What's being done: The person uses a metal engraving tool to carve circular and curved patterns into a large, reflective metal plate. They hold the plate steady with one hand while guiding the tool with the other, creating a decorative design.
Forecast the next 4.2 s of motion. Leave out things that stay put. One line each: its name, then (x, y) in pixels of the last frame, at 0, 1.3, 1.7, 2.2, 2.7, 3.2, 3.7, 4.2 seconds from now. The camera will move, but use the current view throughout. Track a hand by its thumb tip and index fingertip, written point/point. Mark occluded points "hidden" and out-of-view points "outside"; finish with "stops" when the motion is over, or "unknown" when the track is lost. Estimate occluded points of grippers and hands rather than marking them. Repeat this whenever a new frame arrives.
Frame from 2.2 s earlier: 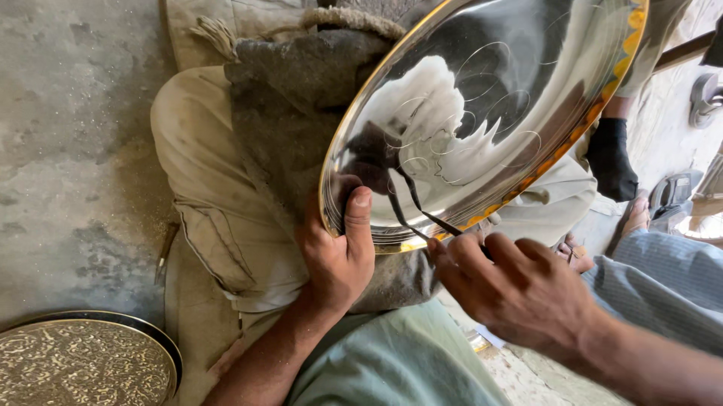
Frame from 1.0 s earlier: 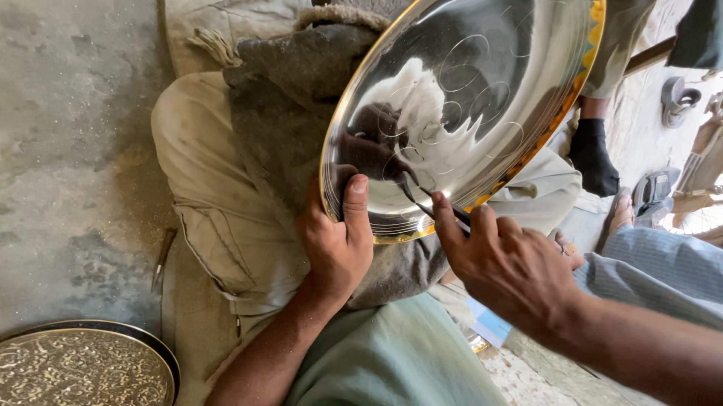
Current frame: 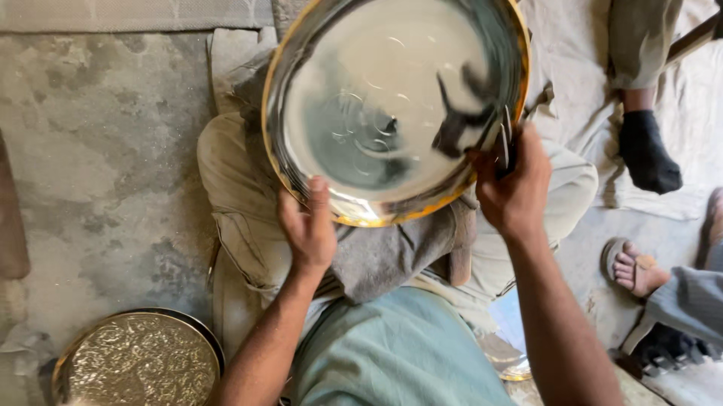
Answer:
shiny metal plate with gold rim: (394, 107) (425, 97) (424, 99) (419, 100) (421, 96) (415, 97) (419, 94) (419, 91)
dark metal engraving divider: (506, 144) (435, 213) (433, 211) (434, 212) (432, 197) (439, 197) (417, 184) (404, 178)
left hand: (312, 177)/(318, 167) (340, 164)/(336, 158) (339, 164)/(334, 158) (337, 167)/(335, 164) (335, 167)/(330, 160) (337, 166)/(331, 160) (336, 166)/(334, 162) (339, 166)/(342, 163)
right hand: (476, 150)/(503, 141) (442, 235)/(443, 204) (440, 236)/(439, 204) (438, 235)/(440, 203) (442, 216)/(430, 181) (440, 211)/(433, 181) (432, 217)/(431, 177) (422, 224)/(421, 185)

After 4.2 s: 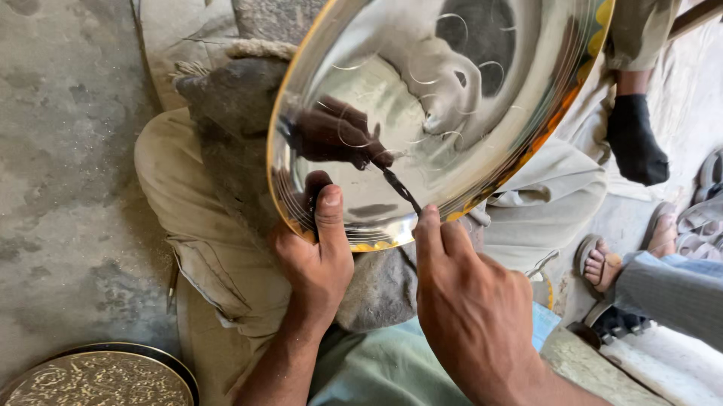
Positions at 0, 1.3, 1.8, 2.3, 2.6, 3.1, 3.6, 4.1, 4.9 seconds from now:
shiny metal plate with gold rim: (437, 96) (444, 98) (439, 108) (426, 107) (424, 102) (423, 114) (435, 118) (445, 117) (445, 115)
dark metal engraving divider: (411, 201) (444, 221) (452, 216) (471, 203) (519, 171) (564, 70) (504, 247) (474, 247) (461, 232)
left hand: (334, 192)/(334, 183) (337, 189)/(340, 187) (338, 191)/(339, 188) (336, 191)/(329, 177) (330, 191)/(327, 184) (324, 190)/(311, 174) (323, 190)/(310, 181) (332, 192)/(326, 188) (332, 196)/(320, 190)
right hand: (435, 258)/(432, 209) (449, 241)/(410, 229) (475, 254)/(446, 202) (467, 235)/(470, 216) (474, 183)/(508, 176) (590, 85)/(600, 67) (497, 264)/(515, 225) (482, 274)/(485, 231) (481, 260)/(461, 220)

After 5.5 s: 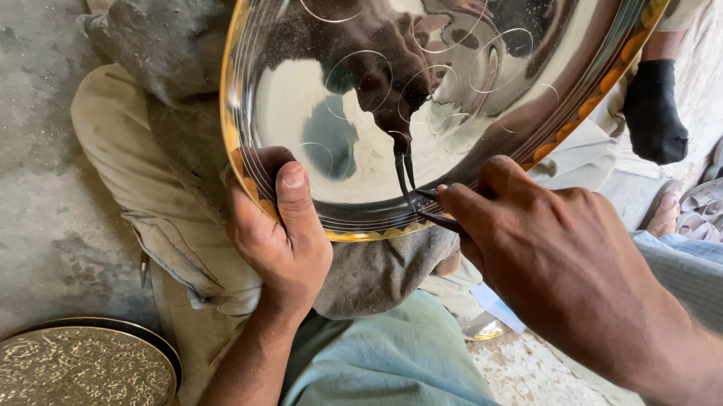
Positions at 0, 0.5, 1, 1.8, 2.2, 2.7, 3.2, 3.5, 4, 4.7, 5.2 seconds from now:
shiny metal plate with gold rim: (430, 72) (432, 78) (445, 76) (446, 69) (443, 68) (439, 77) (421, 59) (413, 59) (416, 70) (426, 75) (428, 71)
dark metal engraving divider: (446, 213) (434, 200) (436, 215) (449, 200) (469, 198) (440, 199) (563, 120) (615, 91) (473, 215) (451, 207) (441, 208)
left hand: (294, 171)/(289, 167) (295, 173)/(288, 166) (305, 164)/(301, 152) (306, 160)/(302, 136) (305, 162)/(295, 129) (301, 164)/(293, 143) (268, 175)/(272, 143) (280, 152)/(272, 142) (284, 157)/(275, 146) (290, 161)/(286, 148) (292, 159)/(287, 148)
right hand: (470, 232)/(459, 200) (441, 227)/(462, 212) (451, 260)/(421, 217) (465, 221)/(428, 207) (492, 235)/(455, 188) (470, 228)/(484, 205) (530, 119)/(567, 127) (579, 87)/(638, 94) (474, 244)/(481, 198) (458, 236)/(462, 199) (447, 250)/(457, 199)

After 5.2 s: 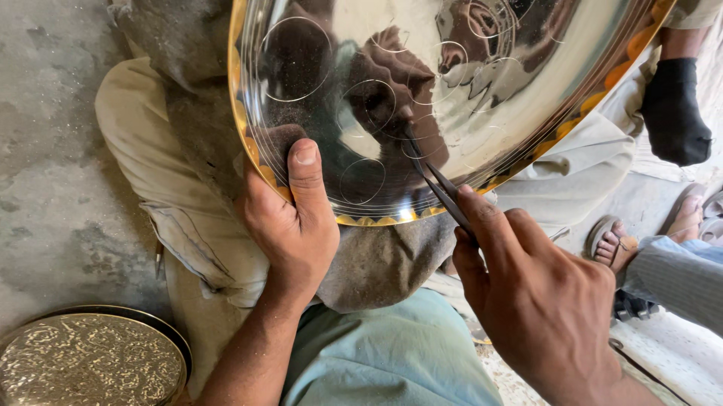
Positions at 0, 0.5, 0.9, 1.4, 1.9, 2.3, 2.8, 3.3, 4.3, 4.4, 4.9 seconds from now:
shiny metal plate with gold rim: (441, 62) (437, 61) (441, 60) (458, 57) (480, 47) (491, 23) (459, 24) (468, 24) (445, 36) (436, 42) (379, 32)
dark metal engraving divider: (452, 201) (467, 199) (458, 199) (436, 196) (442, 192) (448, 208) (487, 195) (458, 187) (469, 180) (511, 150) outside
left hand: (306, 148)/(300, 139) (313, 150)/(313, 148) (316, 149)/(313, 147) (316, 149)/(313, 141) (320, 155)/(318, 147) (326, 154)/(325, 129) (332, 151)/(324, 124) (322, 137)/(318, 104) (311, 134)/(309, 127) (305, 130)/(304, 131) (237, 91)/(260, 81)
right hand: (458, 244)/(468, 192) (476, 236)/(465, 206) (488, 228)/(471, 192) (459, 231)/(461, 198) (446, 218)/(458, 191) (465, 246)/(430, 205) (528, 203)/(511, 194) (498, 203)/(434, 185) (464, 214)/(494, 188) (480, 184)/(527, 161) (544, 32)/outside

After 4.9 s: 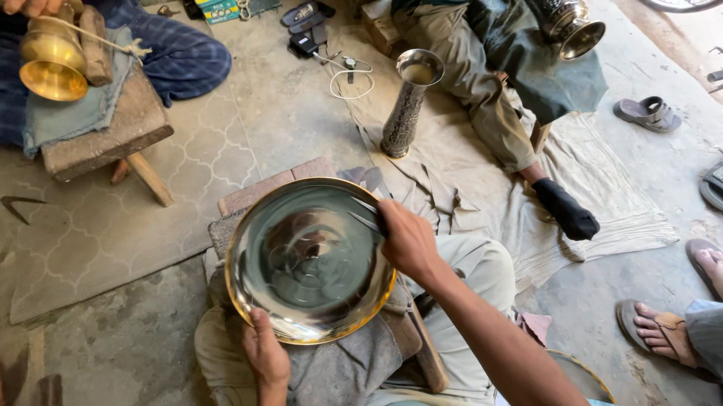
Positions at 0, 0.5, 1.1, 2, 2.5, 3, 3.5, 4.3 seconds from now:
shiny metal plate with gold rim: (312, 261) (318, 259) (332, 254) (332, 255) (319, 247) (312, 255) (317, 248) (324, 258)
dark metal engraving divider: (371, 217) (358, 207) (367, 322) (363, 327) (355, 334) (398, 319) (371, 320) (369, 325)
left hand: (256, 310)/(272, 303) (281, 309)/(284, 313) (285, 317)/(290, 314) (288, 318)/(291, 315) (284, 312)/(292, 310) stops
right hand: (384, 230)/(381, 214) (360, 234)/(362, 203) (371, 335)/(363, 310) (370, 344)/(367, 312) (372, 359)/(348, 336) (420, 322)/(407, 317) (389, 325)/(364, 333) (387, 342)/(397, 329)

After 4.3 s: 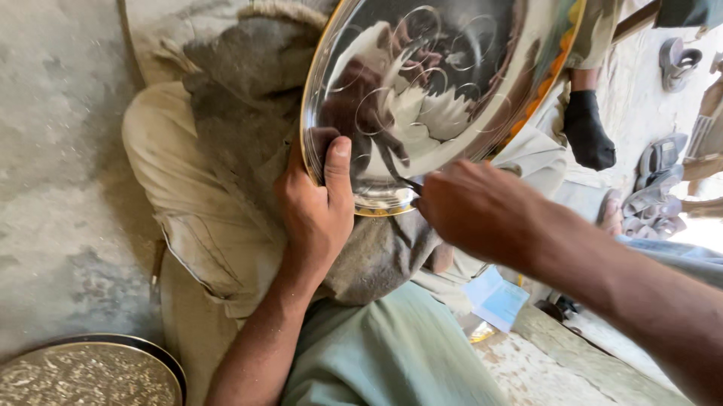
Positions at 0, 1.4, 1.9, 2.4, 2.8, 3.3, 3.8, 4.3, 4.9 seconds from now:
shiny metal plate with gold rim: (438, 79) (419, 70) (429, 76) (429, 86) (427, 89) (436, 81) (443, 53) (443, 53) (455, 56)
dark metal engraving divider: (416, 188) (492, 168) (471, 205) (443, 197) (440, 197) (402, 186) (435, 195) (437, 182) (433, 182)
left hand: (342, 140)/(340, 139) (324, 140)/(310, 134) (328, 142)/(317, 136) (331, 147)/(315, 138) (331, 147)/(314, 139) (332, 149)/(320, 141) (343, 141)/(335, 132) (342, 137)/(335, 116) (344, 135)/(338, 113)
right hand: (438, 216)/(453, 205) (468, 187)/(495, 142) (462, 219)/(472, 180) (441, 215)/(440, 180) (441, 219)/(441, 181) (421, 236)/(420, 186) (463, 229)/(418, 204) (485, 185)/(488, 191) (475, 193)/(415, 180)

